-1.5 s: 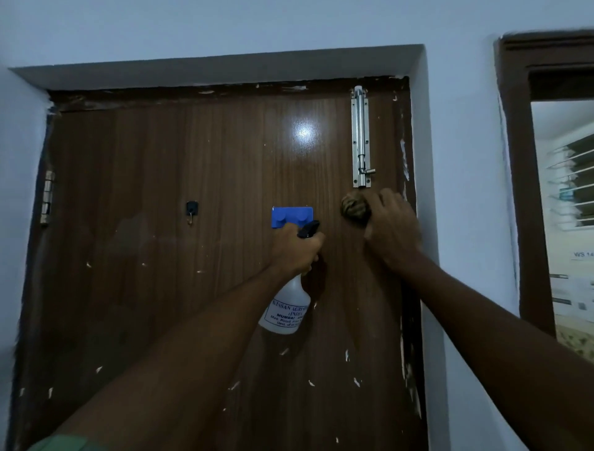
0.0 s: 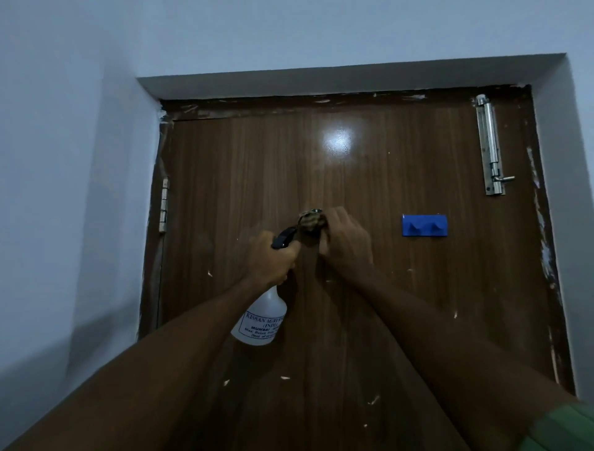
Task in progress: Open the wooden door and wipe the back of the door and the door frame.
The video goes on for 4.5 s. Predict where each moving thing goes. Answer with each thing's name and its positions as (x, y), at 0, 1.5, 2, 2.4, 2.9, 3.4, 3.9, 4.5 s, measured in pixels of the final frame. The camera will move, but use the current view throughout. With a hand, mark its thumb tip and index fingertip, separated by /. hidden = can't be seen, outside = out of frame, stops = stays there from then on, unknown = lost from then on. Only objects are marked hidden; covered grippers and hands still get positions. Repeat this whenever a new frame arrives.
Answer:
translucent spray bottle with black nozzle: (265, 302) (143, 333) (145, 335) (131, 349) (132, 353) (148, 355) (178, 352) (205, 348)
checkered cloth: (313, 222) (212, 255) (191, 228) (183, 236) (180, 250) (203, 242) (218, 280) (257, 294)
left hand: (293, 243)/(291, 259) (182, 274)/(180, 286) (175, 270)/(171, 281) (169, 282)/(162, 292) (159, 288)/(158, 304) (175, 294)/(174, 309) (203, 290)/(202, 304) (231, 287)/(229, 302)
right hand: (325, 230)/(325, 220) (221, 261)/(213, 239) (202, 240)/(196, 216) (196, 247)/(191, 219) (195, 270)/(190, 244) (206, 259)/(204, 233) (220, 303)/(209, 283) (276, 320)/(249, 300)

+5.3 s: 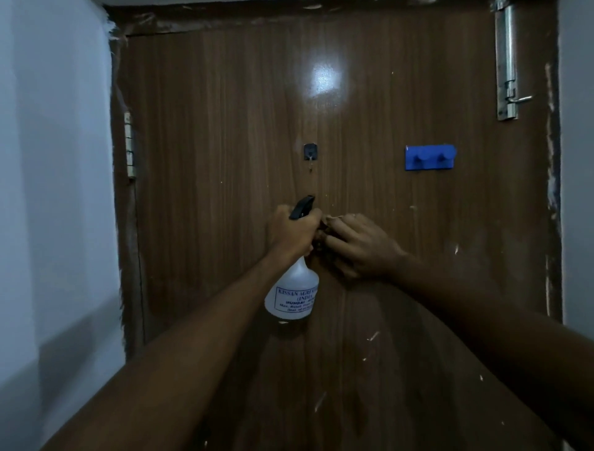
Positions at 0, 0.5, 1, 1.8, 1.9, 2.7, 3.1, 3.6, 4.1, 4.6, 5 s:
translucent spray bottle with black nozzle: (295, 274) (325, 279) (350, 271) (385, 273) (390, 275) (441, 285) (472, 285) (488, 315) (502, 369) (515, 384) (494, 384)
checkered cloth: (326, 234) (371, 235) (394, 205) (430, 227) (435, 252) (474, 233) (518, 214) (523, 264) (541, 237) (526, 264) (505, 306)
left hand: (314, 212)/(317, 228) (349, 218)/(351, 235) (375, 208)/(377, 226) (408, 210)/(411, 227) (411, 213)/(415, 229) (463, 223)/(466, 237) (492, 221)/(496, 239) (503, 251)/(507, 268) (527, 304)/(511, 322) (511, 313)/(524, 336) (488, 314)/(496, 336)
right hand: (333, 254)/(325, 233) (382, 275)/(369, 234) (396, 218)/(396, 176) (431, 241)/(424, 219) (442, 266)/(424, 254) (478, 248)/(470, 230) (515, 237)/(507, 215) (526, 281)/(518, 269) (552, 245)/(544, 204) (541, 272)/(530, 244) (514, 313)/(506, 283)

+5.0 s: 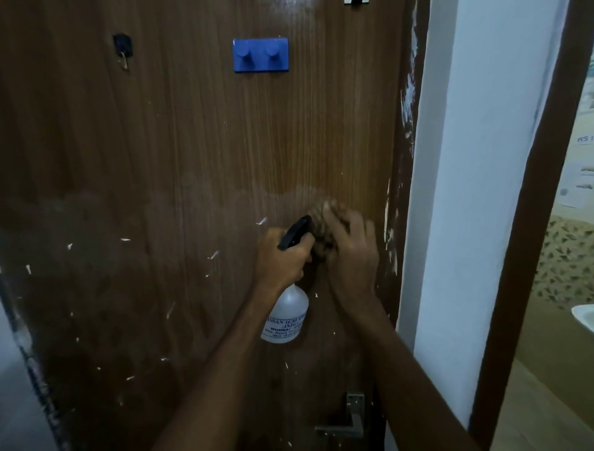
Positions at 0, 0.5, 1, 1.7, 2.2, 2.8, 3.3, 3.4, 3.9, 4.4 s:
translucent spray bottle with black nozzle: (290, 298) (263, 293) (248, 280) (202, 276) (167, 275) (150, 277) (120, 278) (112, 284) (76, 289) (43, 291)
checkered cloth: (324, 229) (311, 202) (285, 192) (242, 216) (206, 229) (185, 186) (163, 181) (162, 172) (119, 207) (85, 196)
left hand: (307, 235)/(306, 257) (279, 231)/(277, 251) (265, 221)/(258, 245) (217, 217)/(212, 241) (184, 218)/(180, 241) (166, 221)/(153, 244) (138, 221)/(127, 244) (137, 229)/(119, 252) (95, 232)/(88, 256) (63, 234)/(60, 259)
right hand: (329, 235)/(331, 206) (316, 212)/(328, 178) (293, 203)/(286, 177) (246, 224)/(240, 200) (206, 234)/(201, 212) (193, 200)/(182, 171) (172, 199)/(163, 165) (173, 192)/(163, 154) (125, 218)/(120, 194) (91, 206)/(86, 182)

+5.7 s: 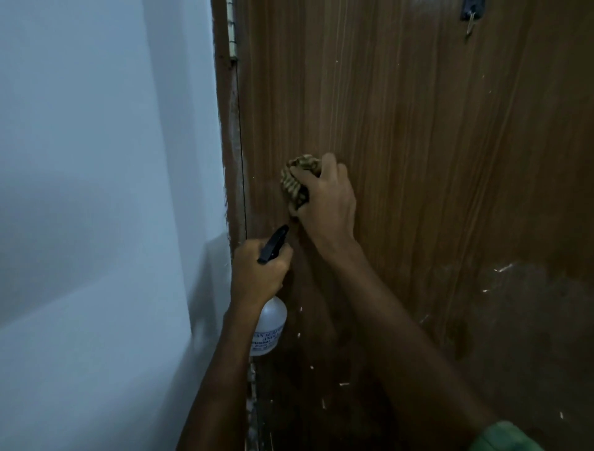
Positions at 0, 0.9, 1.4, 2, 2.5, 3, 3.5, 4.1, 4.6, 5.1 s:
translucent spray bottle with black nozzle: (270, 309) (249, 305) (241, 315) (242, 355) (243, 354) (263, 342) (272, 340) (312, 347) (344, 348) (379, 342)
checkered cloth: (301, 181) (259, 173) (249, 181) (263, 220) (265, 240) (291, 248) (318, 253) (351, 305) (399, 325) (430, 329)
left hand: (284, 246)/(280, 266) (257, 239)/(257, 260) (247, 249)/(246, 271) (256, 290)/(248, 314) (250, 294)/(252, 313) (270, 284)/(273, 299) (283, 280)/(284, 296) (328, 288)/(326, 307) (358, 289)/(358, 306) (394, 287)/(395, 304)
right hand: (302, 202)/(304, 172) (266, 198)/(263, 164) (254, 204)/(252, 167) (272, 240)/(262, 207) (283, 257)/(272, 228) (300, 260)/(295, 238) (328, 269)/(324, 240) (355, 319)/(353, 291) (395, 333)/(405, 310) (433, 343)/(438, 313)

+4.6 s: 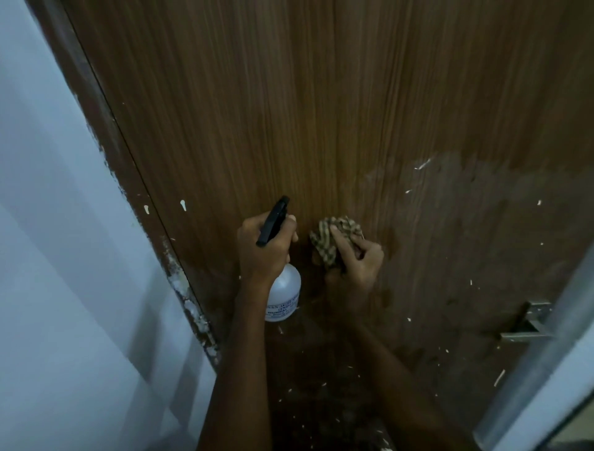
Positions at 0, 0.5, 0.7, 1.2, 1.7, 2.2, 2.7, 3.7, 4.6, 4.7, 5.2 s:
translucent spray bottle with black nozzle: (283, 276) (316, 262) (334, 258) (338, 263) (382, 248) (419, 252) (456, 249) (516, 245) (583, 223) (585, 220) (575, 242)
checkered cloth: (334, 241) (363, 237) (382, 161) (460, 152) (429, 161) (472, 164) (498, 162) (575, 147) outside outside outside
left hand: (287, 214)/(291, 232) (323, 204)/(326, 221) (342, 198)/(345, 218) (384, 217)/(374, 235) (396, 177)/(394, 202) (430, 187)/(432, 212) (469, 182)/(468, 210) (535, 177)/(529, 205) outside outside outside
right hand: (332, 249)/(338, 225) (367, 249)/(368, 220) (388, 176)/(392, 140) (465, 171)/(473, 133) (432, 175)/(435, 144) (476, 183)/(486, 146) (501, 175)/(512, 143) (577, 161)/(589, 123) outside outside (588, 206)/outside

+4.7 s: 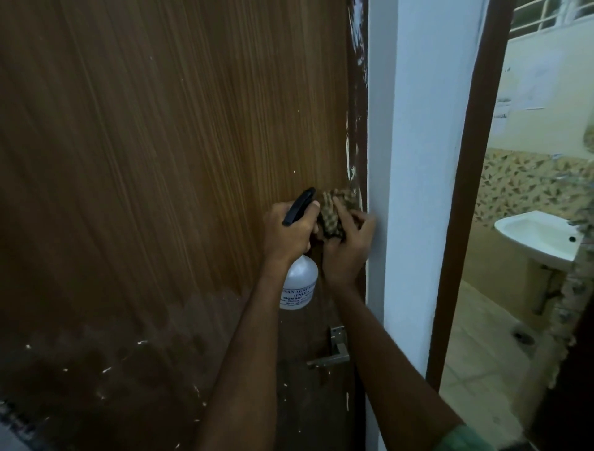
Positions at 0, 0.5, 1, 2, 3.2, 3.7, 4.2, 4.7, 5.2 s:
translucent spray bottle with black nozzle: (299, 266) (298, 284) (295, 322) (292, 341) (260, 358) (238, 367) (196, 369) (170, 378) (148, 376)
checkered cloth: (334, 214) (336, 238) (332, 244) (343, 293) (283, 278) (262, 294) (235, 311) (213, 330) (190, 342)
left hand: (313, 203)/(314, 226) (313, 225)/(313, 246) (315, 269)/(311, 290) (305, 289)/(299, 307) (270, 300)/(261, 323) (247, 309)/(239, 334) (213, 310)/(202, 336) (188, 319)/(181, 341) (165, 315)/(159, 337)
right hand: (336, 228)/(339, 201) (334, 248)/(340, 226) (341, 257)/(333, 231) (342, 306)/(348, 286) (279, 292)/(288, 272) (258, 309)/(263, 289) (228, 325)/(236, 306) (211, 338)/(215, 323) (177, 352)/(190, 333)

